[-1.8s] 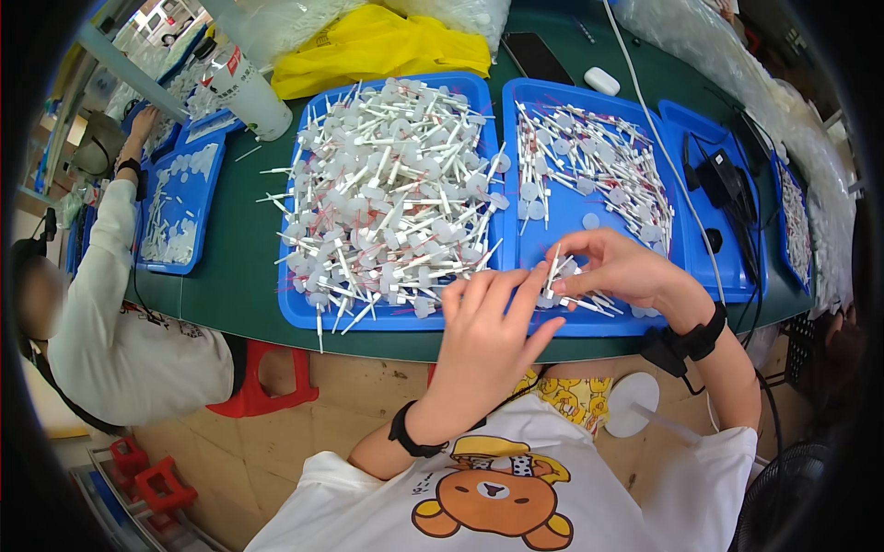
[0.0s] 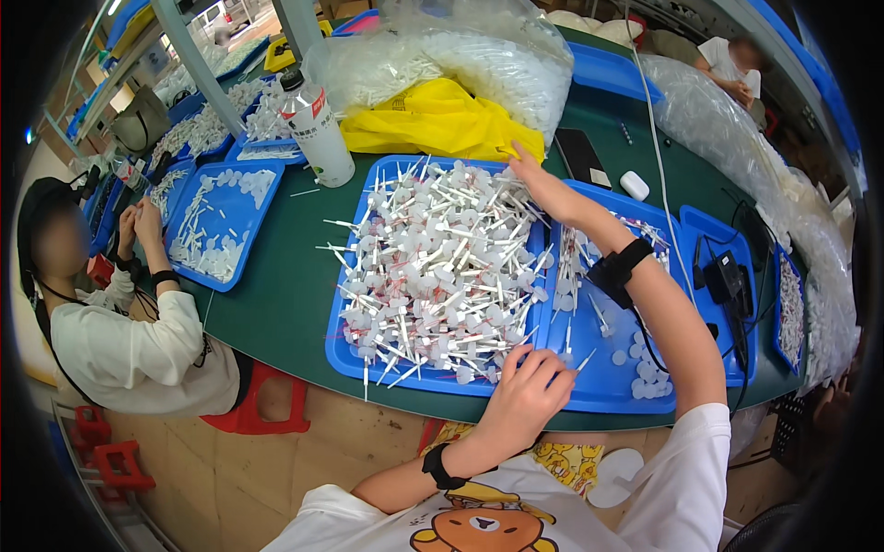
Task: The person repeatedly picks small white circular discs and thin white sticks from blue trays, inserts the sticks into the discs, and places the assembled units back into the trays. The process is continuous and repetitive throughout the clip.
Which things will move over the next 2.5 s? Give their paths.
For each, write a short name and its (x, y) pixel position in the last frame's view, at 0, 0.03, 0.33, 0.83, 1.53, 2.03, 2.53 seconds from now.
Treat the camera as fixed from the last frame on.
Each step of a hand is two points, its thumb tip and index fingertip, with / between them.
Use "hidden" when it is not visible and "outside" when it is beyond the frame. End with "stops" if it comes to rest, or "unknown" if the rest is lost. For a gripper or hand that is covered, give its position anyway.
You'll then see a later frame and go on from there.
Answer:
thin white stick: (584, 362) (584, 362) (582, 362) (582, 362) (519, 367) (523, 369) (526, 367)
white stick with disc: (568, 342) (568, 342) (568, 342) (568, 342) (568, 376) (592, 365) (366, 144)
left hand: (566, 389)/(570, 376) (566, 390)/(570, 377) (563, 392)/(569, 381) (561, 392)/(569, 381) (545, 409)/(555, 401) (548, 411)/(558, 401) (553, 410)/(562, 397)
right hand: (506, 163)/(509, 146) (512, 157)/(516, 142) (562, 196)/(562, 175) (594, 332)/(604, 316) (557, 348)/(588, 335) (594, 331)/(594, 325) (388, 151)/(384, 142)

